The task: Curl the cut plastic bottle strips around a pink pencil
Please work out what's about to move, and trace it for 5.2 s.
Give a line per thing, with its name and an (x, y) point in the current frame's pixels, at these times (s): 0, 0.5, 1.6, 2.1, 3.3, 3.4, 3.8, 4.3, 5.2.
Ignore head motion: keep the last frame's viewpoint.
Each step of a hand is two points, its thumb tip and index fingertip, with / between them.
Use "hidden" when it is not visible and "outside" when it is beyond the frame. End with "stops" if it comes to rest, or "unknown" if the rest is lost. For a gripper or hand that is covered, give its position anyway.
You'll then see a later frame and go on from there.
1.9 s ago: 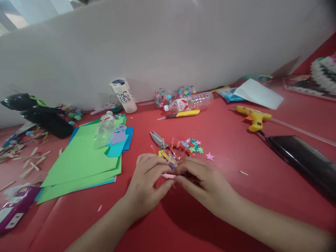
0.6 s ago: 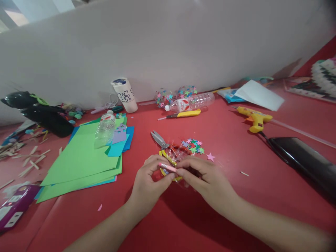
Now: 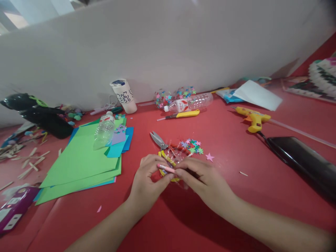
right hand: (177, 170)/(179, 182) (177, 171)/(180, 183) (178, 174)/(173, 176) (180, 173)/(177, 177) (177, 172)/(176, 177) (177, 172)/(176, 177) (177, 172)/(177, 176) (177, 173)/(177, 179) (177, 172)/(180, 182)

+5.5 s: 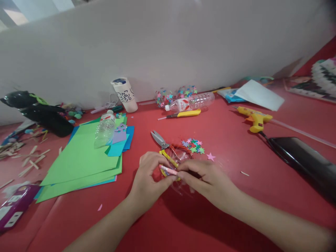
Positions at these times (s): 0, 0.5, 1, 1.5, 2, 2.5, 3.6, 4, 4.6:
pink pencil: (174, 172) (174, 175) (174, 175) (174, 177) (173, 176) (174, 178) (175, 180) (176, 182) (175, 179)
left hand: (175, 173)/(172, 170) (171, 174)/(175, 173) (173, 174)/(174, 174) (174, 175)/(175, 176) (172, 174)/(175, 172) (173, 175)/(175, 177) (173, 177)/(177, 176) (172, 179)/(177, 179) (171, 179)/(176, 178)

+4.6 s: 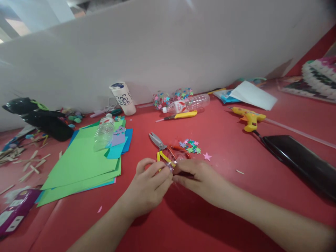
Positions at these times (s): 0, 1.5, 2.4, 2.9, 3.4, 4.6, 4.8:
pink pencil: (172, 178) (174, 179) (174, 175) (174, 160) (188, 143) (185, 151) (186, 150)
clear plastic bottle top cut into strips: (171, 168) (173, 169) (171, 166) (170, 167) (169, 167) (165, 168) (164, 169)
left hand: (169, 179)/(173, 178) (169, 181)/(173, 179) (170, 174)/(172, 174) (167, 172)/(169, 170) (161, 166)/(165, 168) (157, 170)/(159, 172) (154, 169)/(155, 170)
right hand: (176, 177)/(177, 183) (175, 180)/(179, 184) (178, 178)/(174, 179) (181, 163)/(173, 156) (192, 151)/(186, 146) (188, 158)/(183, 154) (189, 158)/(183, 153)

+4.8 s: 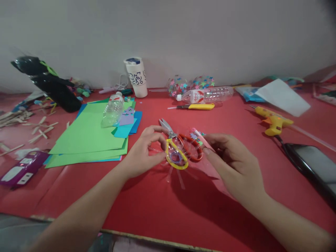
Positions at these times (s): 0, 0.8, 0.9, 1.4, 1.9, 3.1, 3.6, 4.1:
pink pencil: (203, 140) (192, 157) (193, 152) (186, 157) (180, 163) stops
left hand: (164, 153)/(165, 154) (174, 161)/(176, 164) (174, 162)/(177, 165) (178, 165)/(183, 165) (181, 167)/(181, 167) (178, 162)/(181, 165) (181, 163)/(183, 163) (183, 164)/(185, 163)
right hand: (205, 149)/(200, 142) (199, 163)/(189, 159) (199, 158)/(190, 154) (198, 164)/(187, 161) (189, 167)/(184, 169) (189, 168)/(182, 167) (187, 160)/(185, 166) (190, 162)/(184, 164)

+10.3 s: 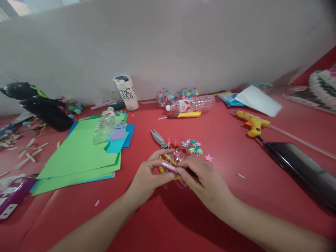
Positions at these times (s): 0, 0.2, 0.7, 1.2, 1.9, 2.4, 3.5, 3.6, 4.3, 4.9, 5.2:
left hand: (177, 175)/(177, 171) (177, 174)/(177, 171) (175, 172)/(176, 171) (174, 172)/(176, 170) (170, 170)/(169, 168) (169, 171)/(174, 168) (173, 174)/(174, 172) (173, 174)/(174, 172) (169, 170)/(170, 172) (168, 170)/(172, 171) (169, 171)/(174, 172)

